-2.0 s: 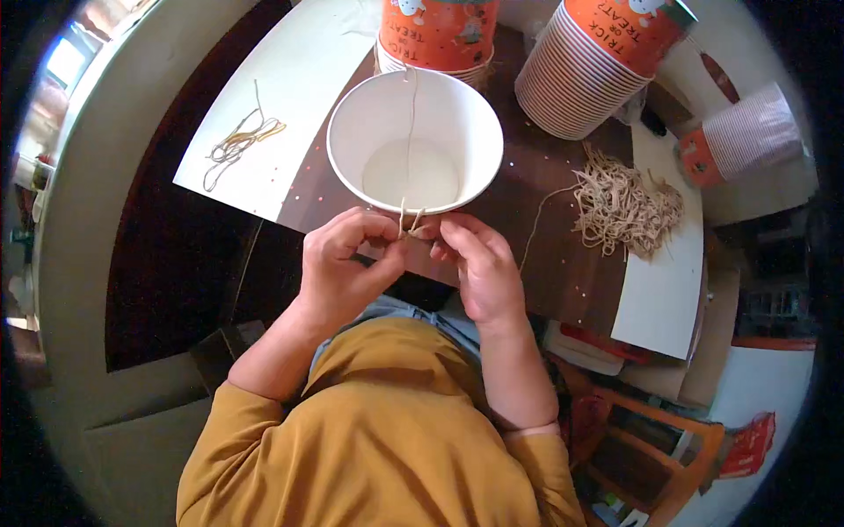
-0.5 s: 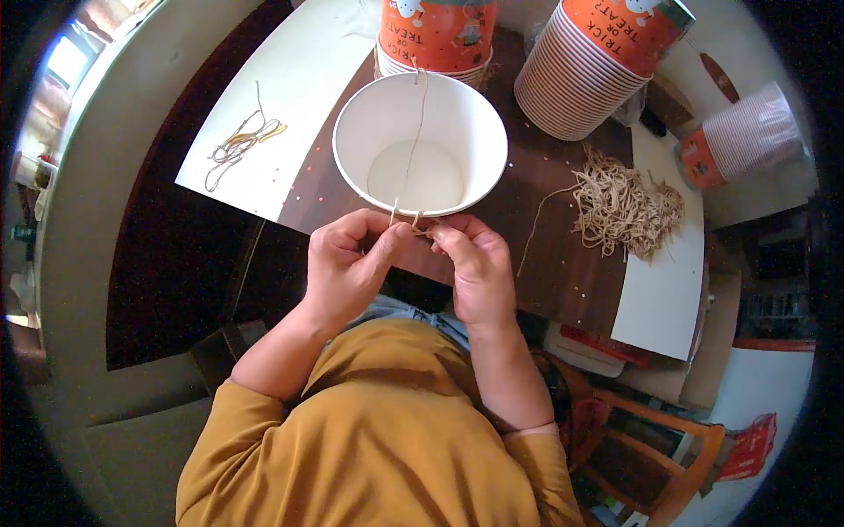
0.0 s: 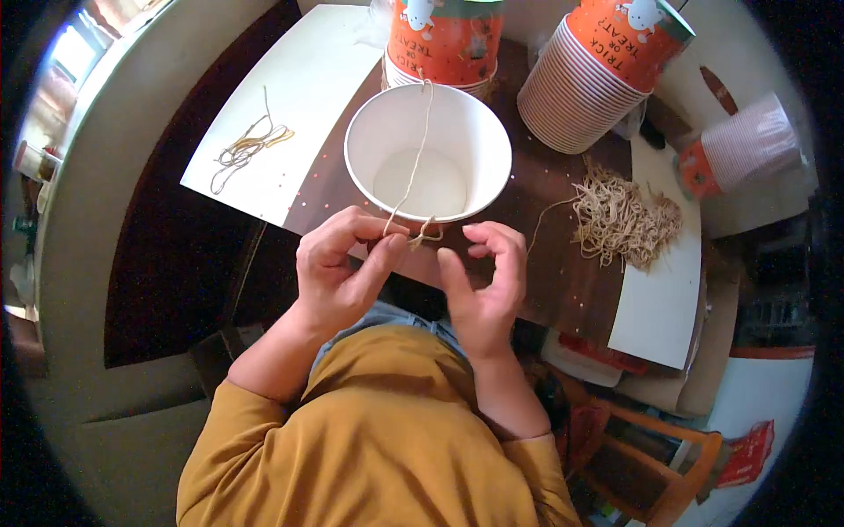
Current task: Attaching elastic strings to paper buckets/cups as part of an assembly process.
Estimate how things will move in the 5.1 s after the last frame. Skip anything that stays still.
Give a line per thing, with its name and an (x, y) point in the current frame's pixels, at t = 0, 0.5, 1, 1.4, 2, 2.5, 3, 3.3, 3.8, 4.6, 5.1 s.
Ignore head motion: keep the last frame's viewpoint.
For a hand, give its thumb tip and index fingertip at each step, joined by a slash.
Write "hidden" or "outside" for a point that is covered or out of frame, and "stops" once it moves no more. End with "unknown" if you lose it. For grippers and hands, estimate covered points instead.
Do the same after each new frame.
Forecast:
orange Halloween paper bucket: (427, 154) (420, 171) (409, 185) (437, 174) (440, 147) outside (458, 8) (449, 18) stops
beige elastic string: (411, 178) (426, 196) (374, 205) (372, 170) (431, 236) (463, 155) hidden hidden hidden hidden hidden
beige elastic string: (542, 215) (542, 215) (542, 215) (542, 215) (542, 215) (542, 215) (542, 215) (542, 215) (553, 210) (553, 191) (552, 231)
left hand: (393, 234)/(393, 235) (418, 269)/(403, 268) (381, 251)/(383, 254) (353, 182)/(362, 191) (367, 291)/(377, 229) (346, 35)/outside (459, 15)/outside (405, 73)/(371, 33) (482, 281)/(481, 267) (487, 242)/(486, 237) (490, 306)/(491, 301)
right hand: (440, 255)/(469, 223) (412, 248)/(428, 240) (410, 268)/(424, 268) (415, 268)/(434, 252) (502, 129)/(503, 119) (600, 21)/outside (489, 10)/(494, 8) (542, 127)/(549, 110) (530, 275)/(533, 270) (654, 106)/(667, 97) (666, 8)/(674, 6)

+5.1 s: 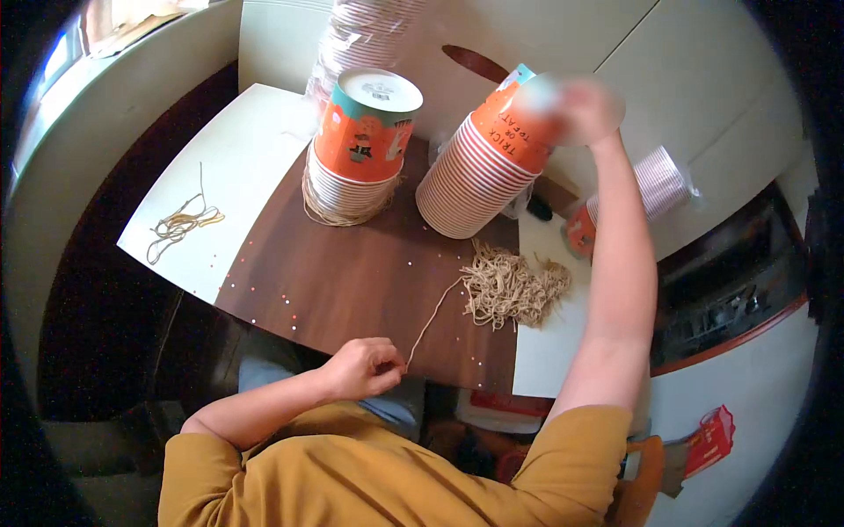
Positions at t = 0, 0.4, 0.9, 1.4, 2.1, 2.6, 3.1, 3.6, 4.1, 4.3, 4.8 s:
orange Halloween paper bucket: (525, 119) (614, 51) (400, 251) (391, 252) (391, 252) (391, 252) (391, 252) (391, 252) (414, 286) (415, 309) (412, 314)
beige elastic string: (437, 307) (439, 306) (423, 363) (462, 330) (439, 329) (410, 351) (409, 353) (414, 362) (450, 345) (425, 294) (372, 281)
left hand: (398, 372)/(399, 368) (401, 377)/(402, 371) (406, 411)/(406, 405) (413, 361)/(415, 355) (443, 310)/(439, 299) (402, 331)/(408, 338) (408, 352)/(408, 360) (394, 355)/(401, 340) (374, 232)/(372, 234) (364, 281)/(359, 271) (351, 268)/(355, 266)
right hand: (554, 102)/(563, 98) (661, 56)/(671, 57) (448, 296)/(433, 283) (423, 378)/(418, 342) (477, 357)/(468, 235) (423, 341)/(428, 334) (421, 351)/(420, 345) (421, 348)/(426, 339) (476, 302)/(476, 301) (427, 296)/(426, 297) (381, 283)/(380, 289)

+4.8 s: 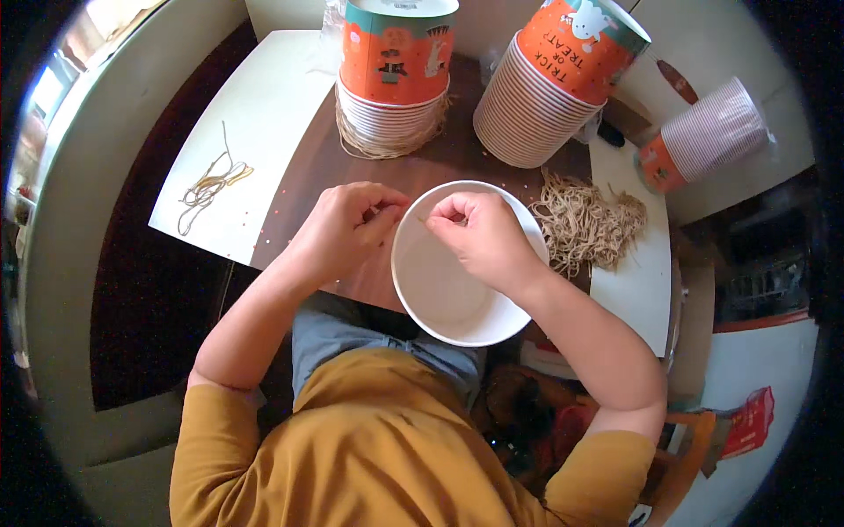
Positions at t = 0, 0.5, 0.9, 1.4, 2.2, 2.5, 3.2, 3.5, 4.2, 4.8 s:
orange Halloween paper bucket: (468, 263) (469, 266) (475, 264) (461, 261) (455, 225) (464, 228) (461, 232) (461, 225) (401, 197) (420, 197)
beige elastic string: (423, 220) (421, 216) (413, 224) (419, 296) (434, 306) (428, 319) (422, 294) (415, 291) (395, 276) (400, 273)
left hand: (395, 208)/(401, 204) (401, 216)/(409, 207) (399, 228)/(409, 215) (377, 257)/(390, 265) (412, 296)/(424, 282) (412, 295)/(417, 289) (406, 291)/(407, 275) (406, 290)/(400, 274) (386, 280)/(374, 258) (395, 272)/(381, 247)
right hand: (433, 223)/(433, 229) (428, 215)/(428, 222) (422, 222)/(427, 230) (448, 354)/(455, 285) (455, 315)/(471, 282) (441, 297)/(442, 289) (440, 309)/(445, 298) (430, 299)/(431, 289) (412, 275)/(394, 262) (409, 274)/(397, 259)

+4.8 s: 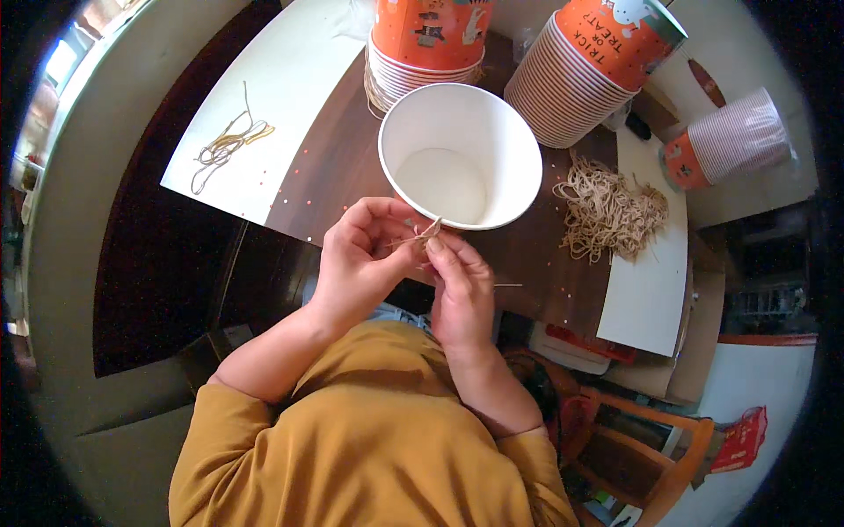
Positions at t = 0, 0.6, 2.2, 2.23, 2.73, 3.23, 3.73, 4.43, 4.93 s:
orange Halloween paper bucket: (460, 157) (455, 154) (444, 151) (444, 151) (435, 149) (427, 150) stops
left hand: (422, 238)/(408, 211) (413, 238)/(406, 221) (418, 246)/(416, 225) (417, 246)/(416, 227) (404, 240)/(403, 240) (408, 241)/(408, 236) (401, 237)/(405, 236) stops
right hand: (436, 241)/(423, 225) (440, 238)/(428, 224) (436, 237)/(427, 231) (436, 238)/(427, 232) (430, 240)/(427, 235) (427, 245)/(426, 239) (436, 234)/(427, 231) (415, 243)/(419, 235) (420, 243)/(424, 236)

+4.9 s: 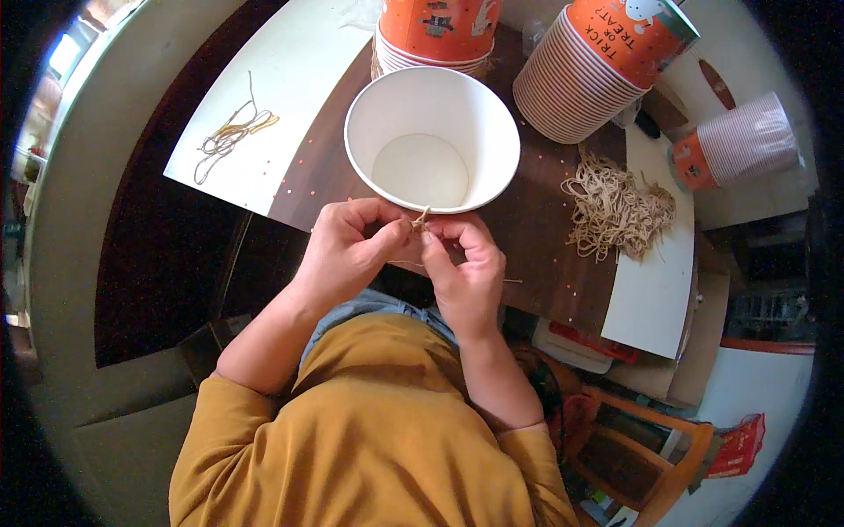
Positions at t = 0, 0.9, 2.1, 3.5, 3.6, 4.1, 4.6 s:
right hand: (424, 235)/(428, 228) (426, 219)/(413, 213) (434, 222)/(419, 215) (424, 230)/(416, 223) (432, 233)/(432, 222) (414, 246)/(418, 233) (443, 239)/(445, 236)

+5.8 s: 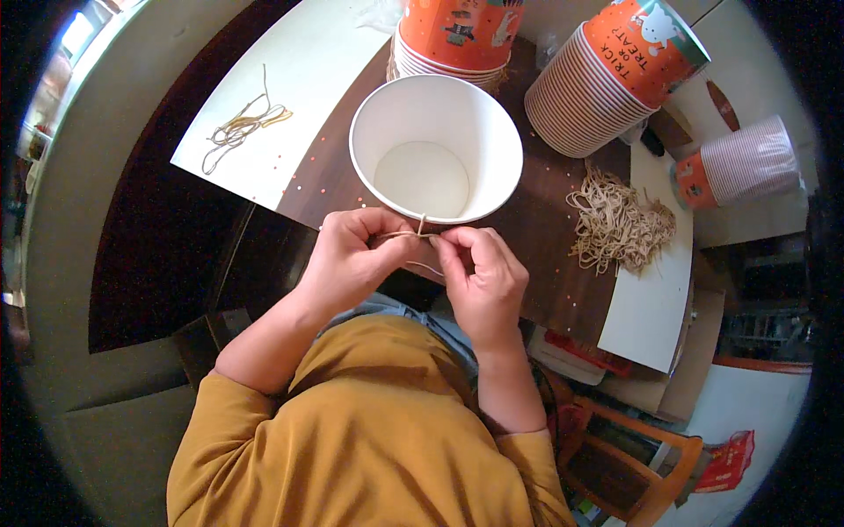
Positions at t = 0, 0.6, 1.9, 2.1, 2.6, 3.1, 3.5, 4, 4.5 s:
orange Halloween paper bucket: (435, 149) (429, 148) (430, 145) (430, 146) (430, 145) (434, 146) (433, 144) (435, 142) (453, 137)
left hand: (412, 243)/(408, 242) (409, 241)/(412, 242) (403, 239)/(409, 227) (403, 242)/(413, 230) (406, 243)/(413, 234) (407, 249)/(402, 238) (401, 250)/(395, 244) (397, 250)/(392, 244) (425, 243)/(416, 204)
right hand: (439, 243)/(448, 238) (423, 243)/(408, 226) (435, 235)/(426, 232) (433, 236)/(426, 235) (433, 236)/(428, 234) (440, 231)/(425, 225) (440, 226)/(423, 215) (441, 219)/(426, 216) (440, 220)/(428, 228)

